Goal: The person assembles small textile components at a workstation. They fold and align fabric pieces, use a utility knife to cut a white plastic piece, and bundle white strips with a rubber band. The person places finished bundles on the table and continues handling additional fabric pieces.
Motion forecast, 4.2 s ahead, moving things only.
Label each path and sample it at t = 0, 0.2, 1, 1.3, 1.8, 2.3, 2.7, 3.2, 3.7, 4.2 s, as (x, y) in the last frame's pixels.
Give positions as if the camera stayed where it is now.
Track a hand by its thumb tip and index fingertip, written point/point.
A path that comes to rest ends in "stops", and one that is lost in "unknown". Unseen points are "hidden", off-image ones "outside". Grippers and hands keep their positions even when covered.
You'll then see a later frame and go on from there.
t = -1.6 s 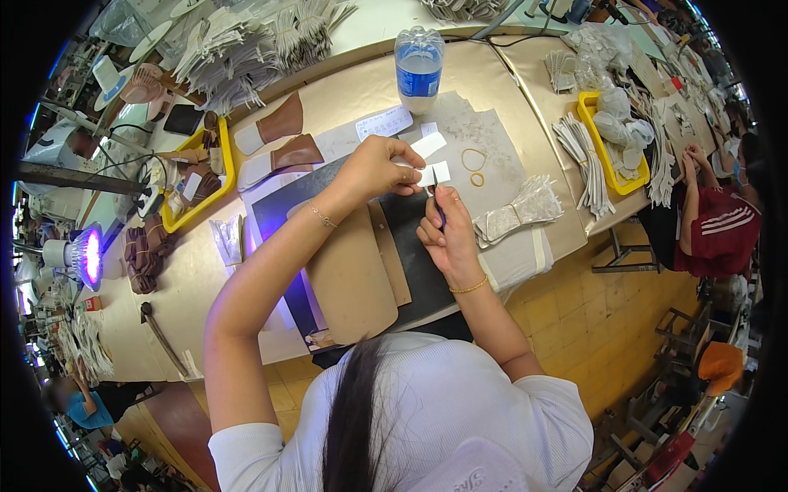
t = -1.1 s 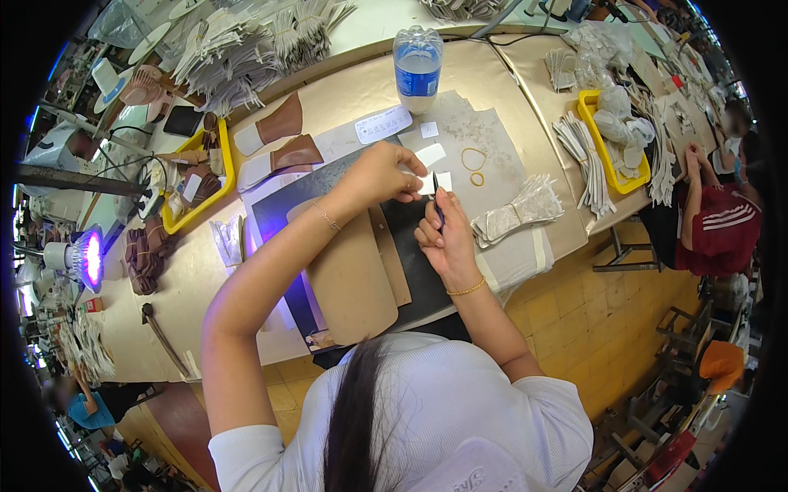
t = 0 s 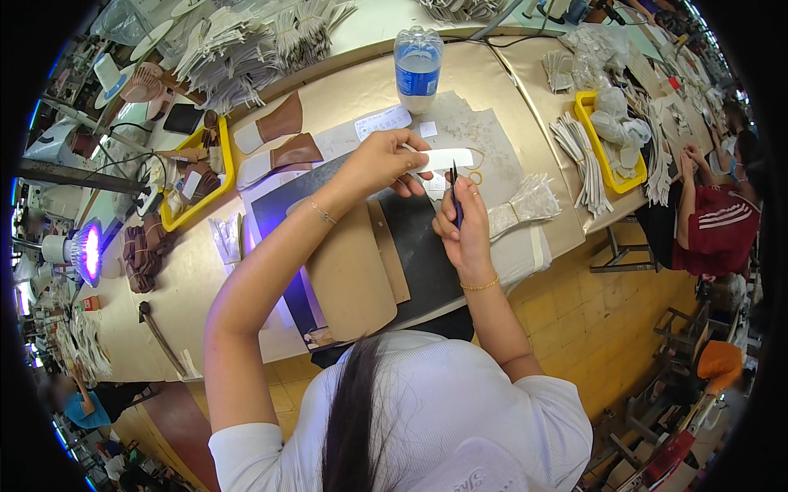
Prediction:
purple thread snips: (456, 194) (458, 191) (445, 205) (439, 200) (441, 196) (439, 201) (431, 197) stops
white plastic strip: (445, 159) (445, 166) (425, 168) (430, 161) (435, 170) (421, 162) (431, 164) (434, 168) (433, 168) (427, 180)
left hand: (427, 157)/(426, 156) (429, 163)/(428, 163) (417, 169)/(420, 166) (417, 161)/(416, 156) (422, 170)/(421, 165) (414, 163)/(414, 154) (419, 161)/(420, 156) (423, 165)/(422, 160) (422, 167)/(422, 162) (420, 177)/(420, 172)
right hand: (464, 179)/(452, 183) (466, 175)/(460, 185) (453, 188)/(443, 189) (448, 188)/(427, 185) (449, 180)/(443, 190) (447, 187)/(428, 183) (441, 181)/(426, 186) unknown

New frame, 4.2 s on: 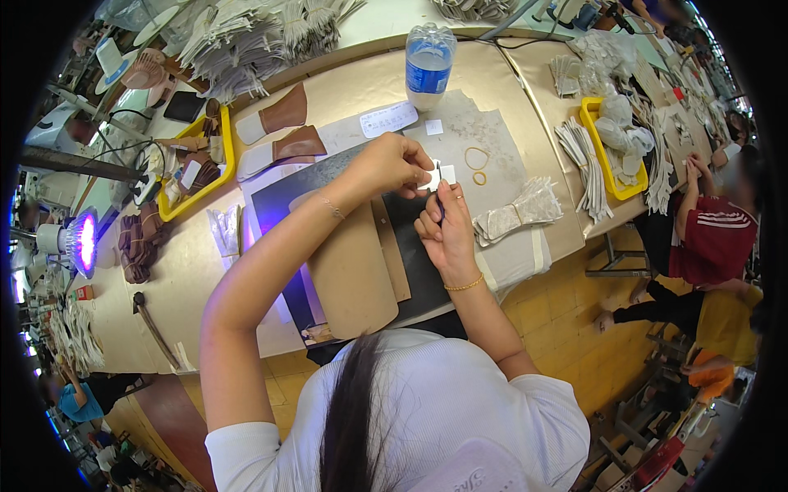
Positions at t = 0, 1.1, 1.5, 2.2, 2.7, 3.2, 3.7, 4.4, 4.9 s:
purple thread snips: (441, 197) (457, 150) (453, 157) stops
banded bundle of grey-white strips: (586, 164) (586, 164) (586, 164) (610, 156) (617, 166) (439, 188) (321, 199) (364, 236) (162, 273)
left hand: (425, 174)/(425, 169) (399, 109)/(397, 83) (378, 104)/(365, 72) (391, 111)/(386, 78) (394, 116)/(398, 89) (429, 191)/(434, 148) (387, 194)/(407, 139) (363, 191)/(427, 186) (175, 241)/(191, 188)
right hand: (447, 180)/(442, 192) (455, 157)/(463, 140) (482, 148)/(490, 139) (611, 157)/(603, 153) (631, 164)/(596, 142) (494, 146)/(439, 126) (391, 195)/(387, 127) (410, 166)/(397, 119) (546, 182)/(548, 162)

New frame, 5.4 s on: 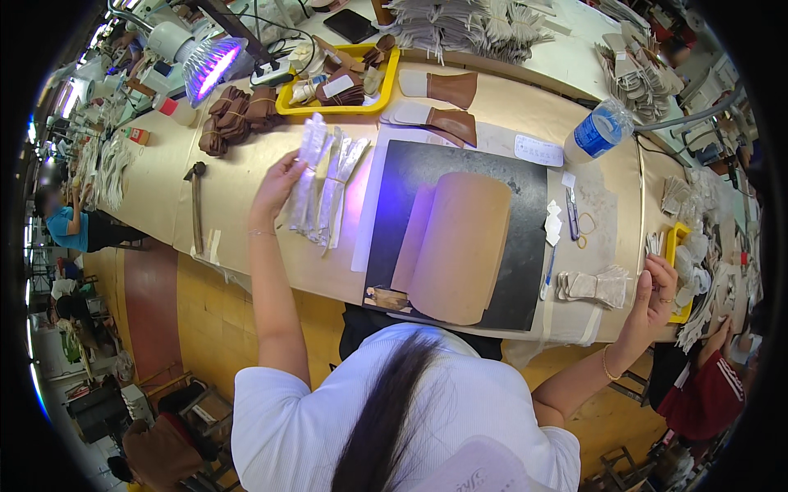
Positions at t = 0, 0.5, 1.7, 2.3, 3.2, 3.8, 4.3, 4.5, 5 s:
banded bundle of grey-white strips: (308, 170) (321, 185) (234, 184) (242, 186) (258, 191) stops
small banded bundle of white strips: (337, 184) (336, 184) (243, 201) (249, 200) (259, 199) stops
left hand: (308, 164)/(304, 150) (340, 188)/(310, 146) (243, 186)/(220, 161) (351, 153)/(340, 104) (512, 215)/(525, 181) (514, 214)/(525, 181) (514, 220)/(528, 187) stops
right hand: (644, 275)/(648, 263) (642, 278)/(642, 270) (596, 246)/(601, 236) (625, 268)/(631, 263) (643, 268)/(649, 261) (640, 267)/(646, 259) (642, 266)/(649, 257) (645, 264)/(665, 248) (658, 254)/(675, 235)

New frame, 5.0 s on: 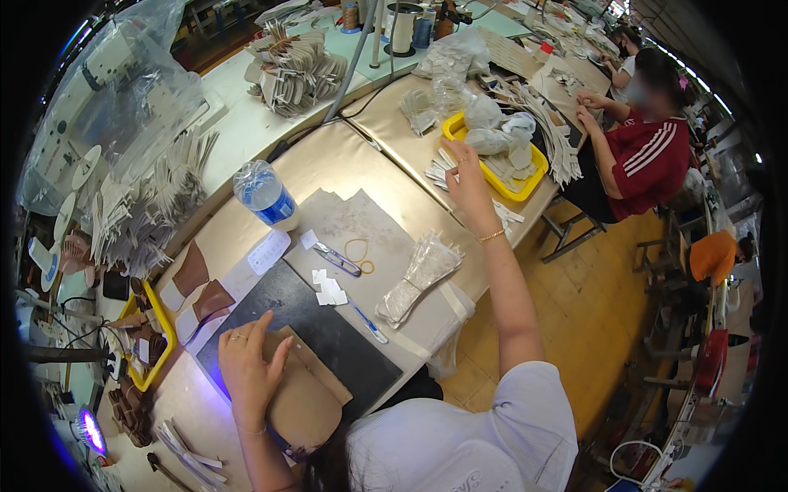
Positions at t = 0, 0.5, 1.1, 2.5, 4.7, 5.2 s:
left hand: (288, 342)/(268, 316) (252, 339)/(241, 329) (260, 356)/(253, 352) (264, 354)/(255, 354) (253, 346)/(252, 348) (252, 335)/(249, 337)
right hand: (450, 173)/(445, 142) (446, 95)/(443, 90) (471, 48)/(489, 38) (449, 48)/(449, 45) (492, 61)/(496, 63) (491, 63)/(493, 62)

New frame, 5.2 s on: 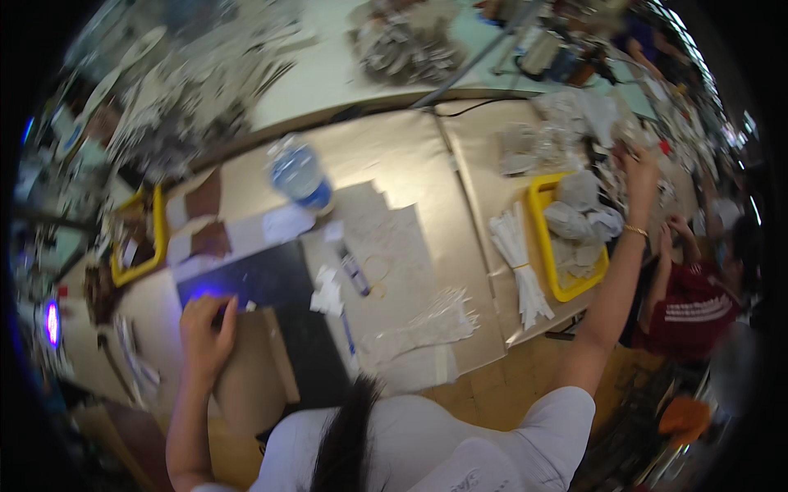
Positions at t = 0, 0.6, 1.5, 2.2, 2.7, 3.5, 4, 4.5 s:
curled brown cardboard sheet: (250, 369) (227, 335) (256, 170) stops
bunch of small beige fabric tabs: (632, 139) (350, 284) (300, 302) (246, 323) (263, 356) (251, 361) stops
bundle of long white strips: (521, 266) (521, 266) (521, 266) (521, 266) (522, 241) (233, 305) (236, 301) (182, 337)
yellow rubber band: (521, 266) (521, 266) (521, 266) (521, 266) hidden hidden hidden (186, 335)
left hand: (230, 306)/(227, 307) (184, 283)/(182, 293) (212, 232)/(210, 212) (241, 303)/(258, 287) (273, 349)/(267, 320) (199, 332)/(179, 313) (255, 314)/(249, 277) (179, 313)/(204, 298)
right hand: (613, 142)/(614, 141) (382, 281)/(368, 275) (322, 314)/(314, 301) (432, 276)/(438, 247) (519, 259)/(540, 237) (254, 317)/(231, 289) (252, 316)/(254, 312) (202, 343)/(193, 335)

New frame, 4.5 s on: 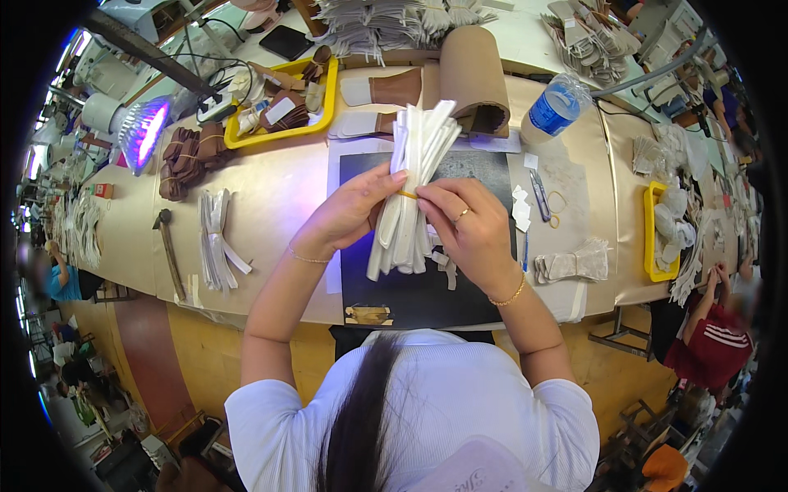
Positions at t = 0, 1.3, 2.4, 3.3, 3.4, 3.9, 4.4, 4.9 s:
bundle of long white strips: (408, 193) (346, 151) (401, 162) (394, 184) stops
yellow rubber band: (408, 194) (556, 211) stops
left hand: (401, 169)/(421, 169) (343, 149)/(353, 144) (384, 134)/(394, 122) (318, 189)/(304, 174) (332, 191)/(317, 174) (391, 177)/(388, 162) (374, 204)/(365, 192) (420, 243)/(409, 239)
right hand: (427, 208)/(428, 194) (547, 209)/(551, 206) (441, 192)/(448, 170) (448, 186)/(450, 165) (459, 182)/(463, 161) (480, 229)/(481, 221) (486, 219)/(487, 208) (452, 240)/(451, 230)

